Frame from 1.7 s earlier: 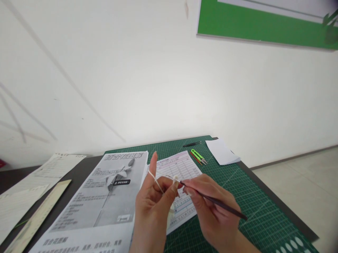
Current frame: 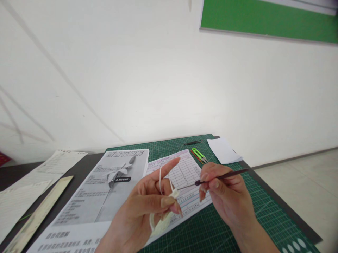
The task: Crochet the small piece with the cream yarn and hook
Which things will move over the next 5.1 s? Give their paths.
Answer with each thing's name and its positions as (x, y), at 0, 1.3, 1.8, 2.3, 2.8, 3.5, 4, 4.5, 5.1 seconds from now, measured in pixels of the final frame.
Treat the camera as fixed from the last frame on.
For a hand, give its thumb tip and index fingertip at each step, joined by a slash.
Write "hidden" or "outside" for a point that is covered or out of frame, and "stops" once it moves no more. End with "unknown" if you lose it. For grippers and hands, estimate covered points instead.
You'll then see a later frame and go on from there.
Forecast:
dark-handled crochet hook: (215, 179) (206, 171) (201, 172) (200, 173) (202, 172) (195, 175) (195, 177) (198, 177) (217, 182)
small cream yarn crochet piece: (174, 195) (178, 193) (178, 186) (177, 188) (177, 187) (175, 189) (170, 188) (169, 188) (170, 184)
left hand: (175, 200)/(182, 162) (183, 194)/(175, 159) (170, 192)/(175, 179) (167, 193)/(169, 179) (169, 195)/(172, 172) (165, 194)/(165, 176) (162, 191)/(151, 178) (166, 191)/(153, 174) (169, 185)/(152, 158)
right hand: (212, 182)/(209, 181) (206, 166)/(200, 171) (200, 166)/(195, 171) (199, 166)/(194, 172) (202, 164)/(197, 172) (196, 167)/(191, 175) (195, 168)/(189, 178) (197, 167)/(192, 181) (206, 178)/(205, 181)

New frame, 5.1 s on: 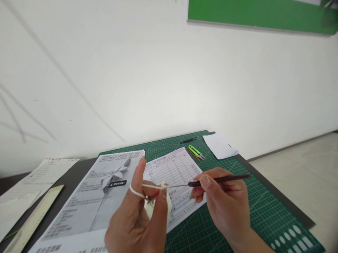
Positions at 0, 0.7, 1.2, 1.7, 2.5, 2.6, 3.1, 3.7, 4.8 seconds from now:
dark-handled crochet hook: (211, 181) (212, 183) (209, 181) (209, 183) (217, 184) (215, 182) (198, 180) (196, 176) (197, 175)
small cream yarn crochet piece: (163, 187) (164, 188) (165, 188) (162, 187) (169, 187) (171, 189) (171, 190) (160, 185) (176, 191)
left hand: (162, 188)/(142, 161) (160, 190)/(133, 163) (162, 193)/(136, 164) (161, 192)/(130, 167) (172, 183)/(152, 159) (176, 185)/(159, 158) (176, 186)/(169, 158) (170, 182)/(162, 163) (178, 189)/(171, 162)
right hand: (200, 177)/(199, 181) (202, 179)/(200, 182) (200, 178)/(199, 185) (201, 177)/(198, 186) (205, 181)/(203, 180) (205, 180)/(202, 180) (193, 179)/(193, 177) (194, 173)/(192, 172) (194, 175)/(192, 173)

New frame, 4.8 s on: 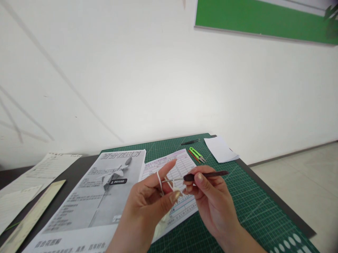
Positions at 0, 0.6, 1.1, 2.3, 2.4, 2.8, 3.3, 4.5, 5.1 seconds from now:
dark-handled crochet hook: (200, 176) (194, 178) (198, 175) (198, 174) (198, 175) (206, 179) (201, 175) (212, 178) (212, 178)
left hand: (180, 189)/(174, 162) (177, 187)/(153, 148) (178, 188)/(162, 154) (174, 189)/(160, 155) (177, 189)/(159, 153) (176, 185)/(146, 149) (174, 184)/(143, 149) (169, 192)/(165, 163) (171, 191)/(168, 166)
right hand: (197, 176)/(195, 174) (192, 175)/(190, 175) (198, 171)/(194, 172) (198, 169)/(194, 174) (197, 169)/(192, 175) (202, 175)/(197, 176) (203, 172)/(199, 174) (214, 172)/(208, 179) (213, 173)/(207, 180)

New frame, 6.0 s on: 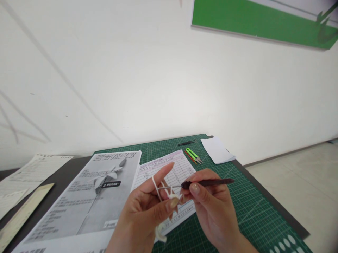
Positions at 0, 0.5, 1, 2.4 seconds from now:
dark-handled crochet hook: (201, 183) (201, 183) (194, 180) (195, 177)
left hand: (179, 198)/(170, 166) (177, 196)/(162, 158) (175, 192)/(140, 151) (176, 193)/(152, 155)
right hand: (193, 186)/(197, 181) (195, 184)/(197, 181) (192, 178)/(191, 181) (194, 176)/(192, 176)

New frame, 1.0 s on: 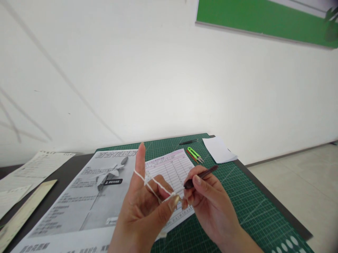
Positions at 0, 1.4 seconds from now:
left hand: (177, 191)/(142, 149) (179, 192)/(155, 154)

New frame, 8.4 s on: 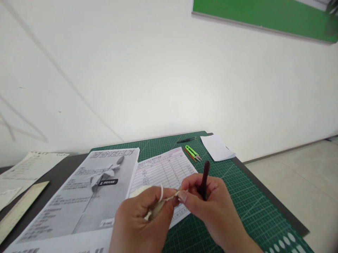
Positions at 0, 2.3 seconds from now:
right hand: (177, 195)/(180, 195) (210, 169)/(202, 181)

